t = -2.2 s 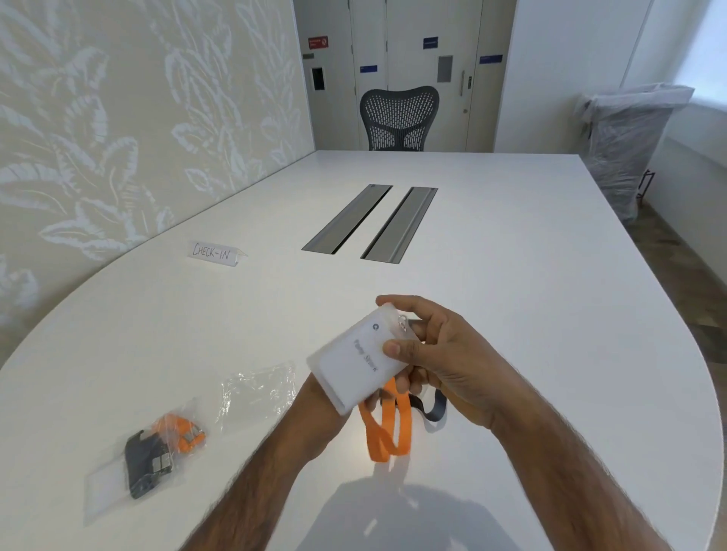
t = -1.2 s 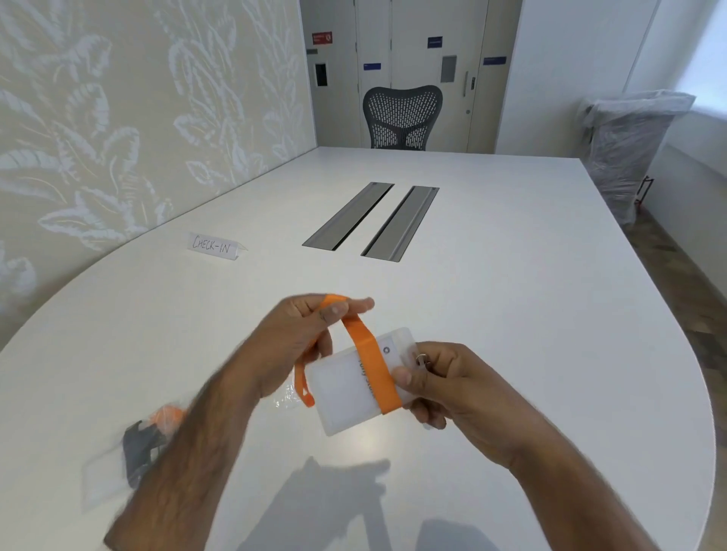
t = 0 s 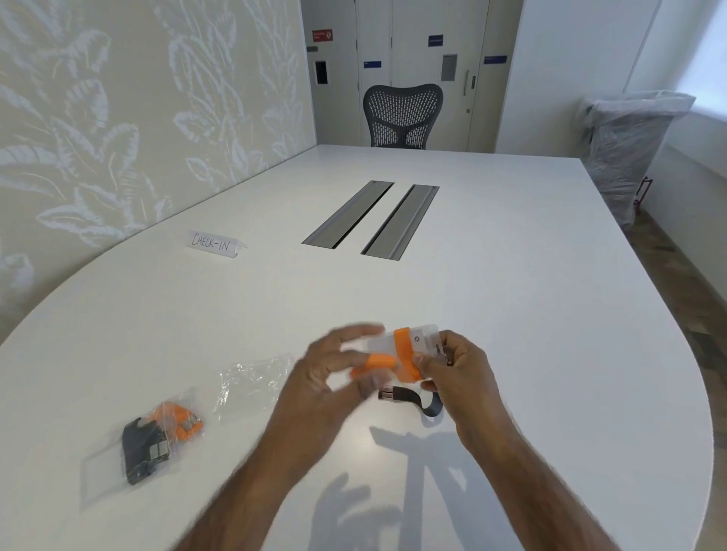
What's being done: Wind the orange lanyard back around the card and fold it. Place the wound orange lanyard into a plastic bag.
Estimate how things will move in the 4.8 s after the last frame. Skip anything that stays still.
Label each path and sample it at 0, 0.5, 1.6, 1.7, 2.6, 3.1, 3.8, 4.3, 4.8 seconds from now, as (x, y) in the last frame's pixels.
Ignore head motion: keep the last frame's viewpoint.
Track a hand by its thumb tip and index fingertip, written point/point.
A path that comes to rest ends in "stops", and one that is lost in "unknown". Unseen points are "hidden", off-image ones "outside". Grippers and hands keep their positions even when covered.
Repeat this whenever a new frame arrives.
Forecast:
orange lanyard with card holder: (401, 353) (379, 375) (382, 413) (382, 431) (378, 475) (353, 479) (319, 484) stops
clear plastic bag: (252, 386) (252, 386) (252, 386) (252, 386) (252, 386) (252, 386) (252, 386) (241, 374) (252, 385)
left hand: (385, 368)/(393, 360) (345, 338)/(366, 356) (383, 417)/(391, 397) (381, 432)/(390, 403) (365, 454)/(367, 419) (304, 425)/(285, 382) (280, 431)/(259, 391) (257, 425)/(255, 380) (224, 387)/(231, 357)
right hand: (417, 359)/(415, 356) (400, 376)/(393, 367) (396, 410)/(398, 404) (398, 419)/(396, 413) (398, 441)/(405, 427) (343, 423)/(351, 397) (282, 385)/(292, 374) (271, 376)/(275, 380) (272, 403)/(266, 405)

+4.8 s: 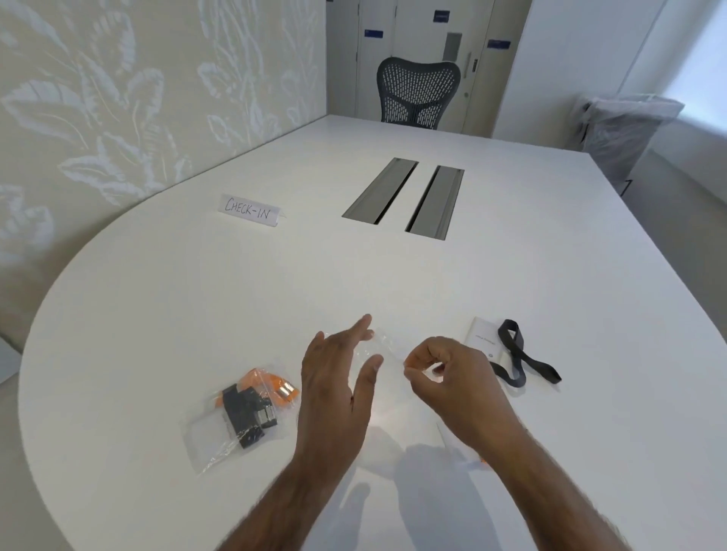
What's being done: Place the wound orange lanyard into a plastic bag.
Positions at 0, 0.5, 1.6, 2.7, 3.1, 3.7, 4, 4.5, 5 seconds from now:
orange lanyard with card holder: (463, 446) (463, 446) hidden (477, 433) (477, 433) (470, 402) (466, 393) (439, 405) (439, 414)
clear plastic bag: (384, 352) (416, 374) (432, 415) (423, 411) (414, 407) (415, 411) (427, 411) (433, 416) (440, 417)
left hand: (375, 353)/(372, 324) (402, 353)/(422, 351) (473, 462)/(460, 344) (463, 463)/(439, 350) (453, 455)/(428, 346) (437, 446)/(428, 337) (459, 451)/(432, 340) (464, 453)/(447, 333) (468, 460)/(452, 330)
right hand: (410, 370)/(408, 372) (425, 386)/(413, 373) (422, 439)/(407, 402) (480, 441)/(492, 392) (480, 439)/(492, 423) (476, 406)/(475, 378) (464, 395)/(471, 364) (434, 387)/(451, 375) (428, 392)/(436, 397)

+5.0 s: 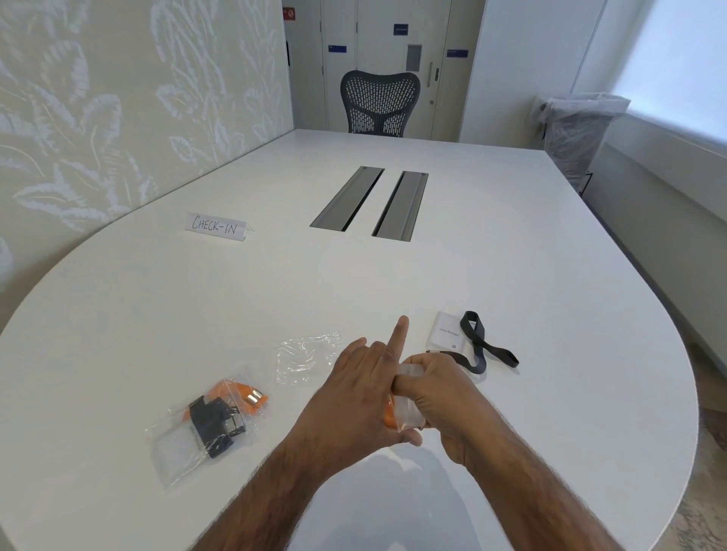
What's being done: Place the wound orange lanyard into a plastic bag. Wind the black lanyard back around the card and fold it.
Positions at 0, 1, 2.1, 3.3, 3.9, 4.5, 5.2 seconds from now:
orange lanyard with card holder: (396, 403) (381, 391) (372, 402) (383, 431) (355, 455) (248, 487) (212, 459)
clear plastic bag: (395, 406) (385, 390) (371, 404) (385, 434) (354, 462) (247, 484) (232, 484)
left hand: (424, 443)/(398, 321) (404, 410)/(385, 357) (385, 371)/(367, 325) (379, 383)/(376, 392) (355, 405)/(342, 411) (269, 408)/(240, 427) (307, 383)/(294, 361)
right hand: (383, 383)/(391, 386) (389, 376)/(402, 403) (397, 364)/(383, 362) (407, 378)/(400, 379) (365, 413)/(370, 416) (271, 446)/(279, 457) (300, 429)/(315, 452)

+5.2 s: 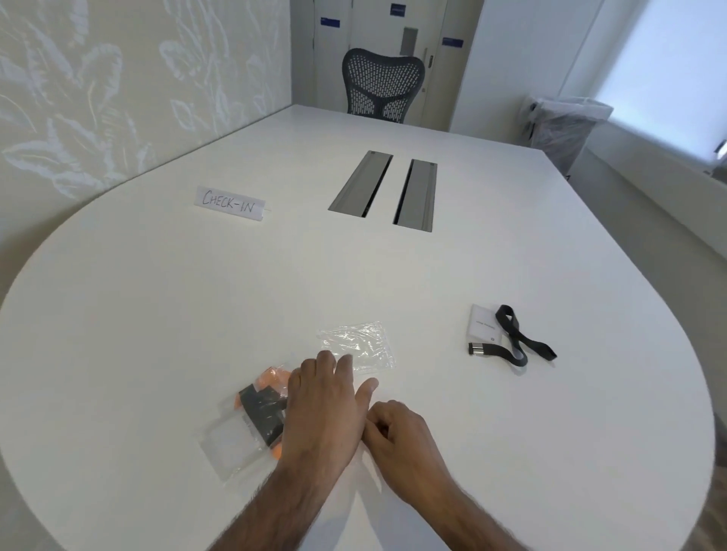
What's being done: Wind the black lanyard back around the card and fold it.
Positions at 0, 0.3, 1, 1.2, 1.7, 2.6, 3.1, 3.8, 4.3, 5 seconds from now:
orange lanyard with card holder: (278, 451) (293, 474) stops
black lanyard with card holder: (501, 333) (501, 333) (501, 329) (515, 338) (541, 330) (519, 329) (532, 289) (587, 265) (535, 328) (562, 285)
left hand: (375, 374)/(353, 350) (455, 356)/(441, 333) (486, 355)/(479, 323) (518, 362)/(489, 305) (534, 356)/(530, 340) (508, 299)/(493, 281) (506, 308)/(527, 310) (573, 304)/(567, 329) (475, 277)/(480, 278) (521, 323)/(505, 322)
right hand: (372, 421)/(390, 443) (465, 379)/(464, 371) (512, 345)/(512, 350) (533, 329)/(532, 329) (593, 312)/(603, 309) (579, 318)/(559, 317) (569, 282)/(560, 298) (607, 256)/(610, 275) (589, 303)/(600, 327) (596, 270)/(597, 284)

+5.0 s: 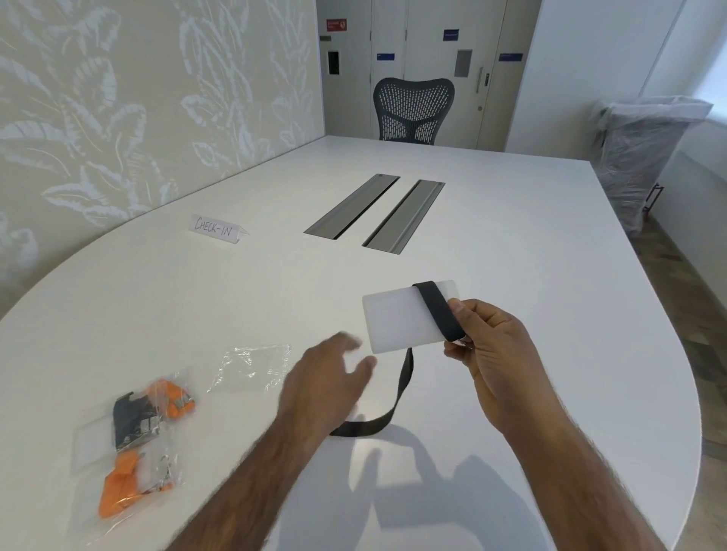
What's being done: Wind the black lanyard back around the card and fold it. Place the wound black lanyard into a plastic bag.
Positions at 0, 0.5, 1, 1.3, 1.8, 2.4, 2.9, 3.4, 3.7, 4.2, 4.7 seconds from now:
black lanyard with card holder: (416, 317) (402, 316) (422, 337) (386, 378) (403, 338) (397, 375) (385, 425) (365, 435) (272, 451) stops
clear plastic bag: (250, 369) (250, 369) (250, 369) (250, 369) (250, 369) (250, 369) (250, 369) (250, 369) (250, 369) (250, 369) (229, 369)
left hand: (378, 358)/(368, 356) (414, 339)/(422, 347) (406, 327)/(424, 328) (379, 306)/(396, 309) (412, 379)/(418, 374) (399, 372)/(405, 371) (384, 404)/(389, 389) (364, 405)/(362, 406) (342, 401)/(348, 393) (295, 390)/(264, 358) (289, 395)/(271, 356)
right hand: (450, 301)/(436, 318) (438, 305)/(420, 316) (449, 328)/(437, 341) (416, 360)/(416, 384) (436, 332)/(419, 345) (418, 371)/(405, 387) (408, 417)/(395, 424) (398, 424)/(390, 439) (397, 393)/(385, 404) (293, 361)/(298, 350) (279, 371)/(275, 373)

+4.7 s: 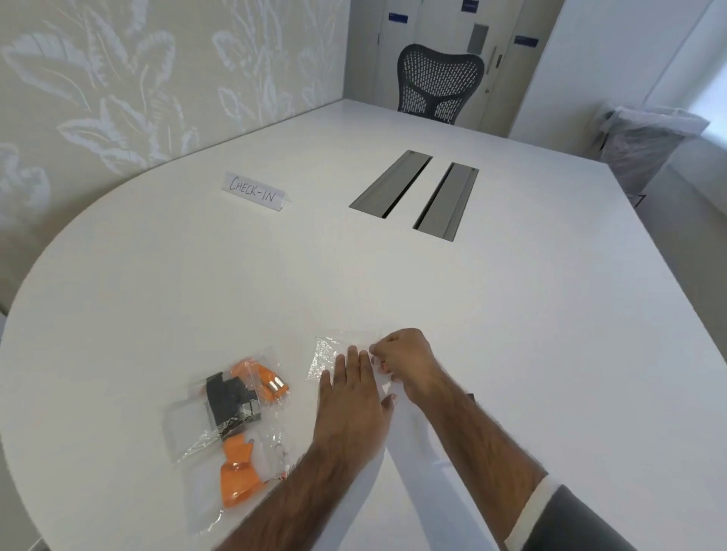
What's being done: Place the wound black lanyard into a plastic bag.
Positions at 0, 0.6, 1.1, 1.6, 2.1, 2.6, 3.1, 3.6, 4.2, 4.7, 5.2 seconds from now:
clear plastic bag: (343, 357) (407, 416) (399, 412) (404, 403) (412, 383) (413, 400) (420, 381) (413, 403) (399, 413) (397, 398) (395, 406)
left hand: (391, 384)/(363, 342) (431, 465)/(407, 339) (409, 438)/(409, 340) (419, 449)/(402, 340) (421, 397)/(409, 389) (398, 389)/(396, 398) (411, 414)/(400, 404) (418, 441)/(425, 360) (414, 429)/(412, 374) (417, 431)/(416, 344) (415, 436)/(418, 352)
right hand: (378, 358)/(379, 362) (391, 386)/(412, 406) (401, 408)/(406, 406) (410, 396)/(410, 400) (421, 373)/(414, 386) (433, 387)/(428, 386) (455, 386)/(438, 366) (395, 394)/(404, 412) (400, 386)/(423, 372) (370, 413)/(375, 376) (388, 384)/(387, 417)

